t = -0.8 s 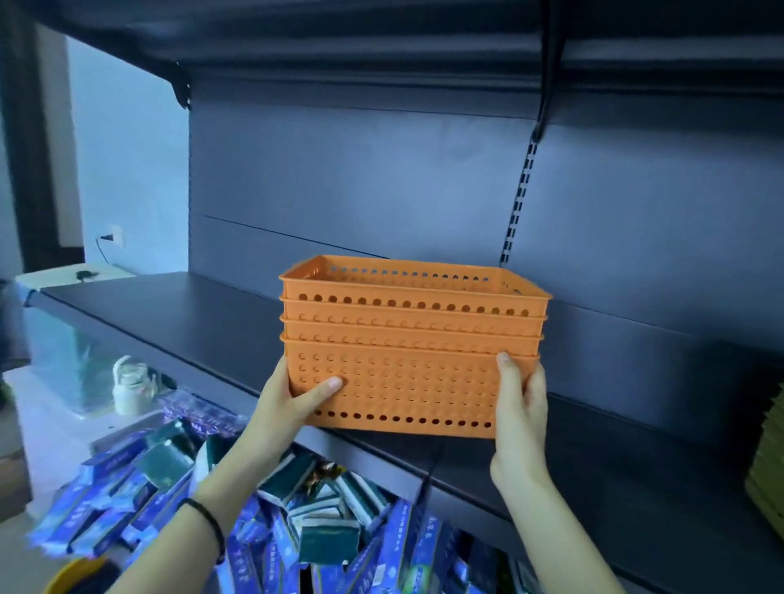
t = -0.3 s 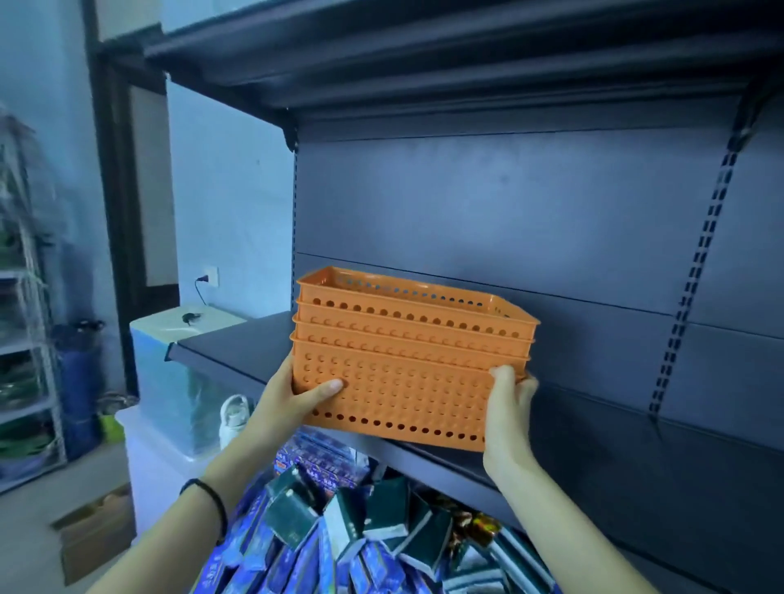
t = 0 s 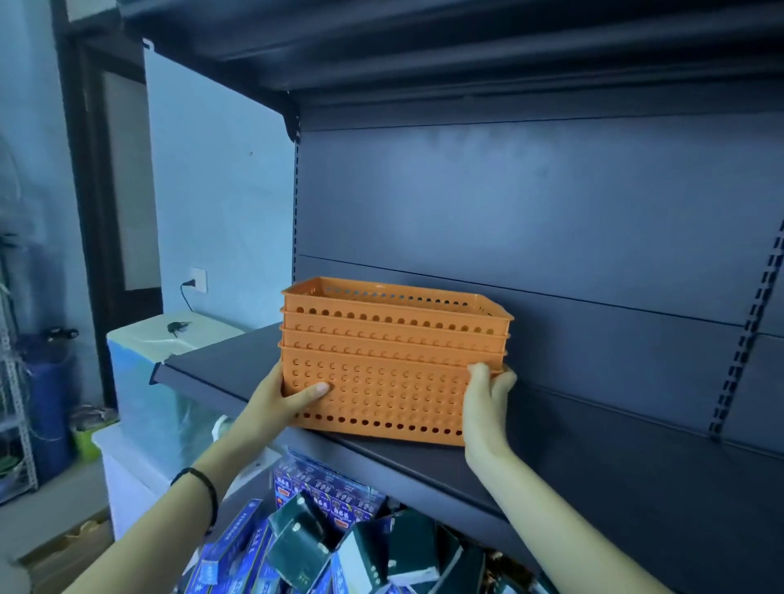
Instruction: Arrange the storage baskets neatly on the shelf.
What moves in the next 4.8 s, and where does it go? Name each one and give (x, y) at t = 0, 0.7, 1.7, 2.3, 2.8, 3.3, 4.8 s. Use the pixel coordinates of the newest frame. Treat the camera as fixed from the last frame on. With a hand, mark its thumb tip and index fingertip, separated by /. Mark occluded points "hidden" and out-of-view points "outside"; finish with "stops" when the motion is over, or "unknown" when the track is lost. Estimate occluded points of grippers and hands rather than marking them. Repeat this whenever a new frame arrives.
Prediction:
stack of orange perforated baskets: (393, 363) (369, 325) (348, 312) stops
left hand: (326, 384)/(318, 361) (312, 329)/(304, 315) (463, 454)/(467, 428) outside outside outside (688, 468)/(607, 418)
right hand: (475, 364)/(480, 359) (399, 320)/(422, 318) (583, 484)/(600, 447) outside outside unknown

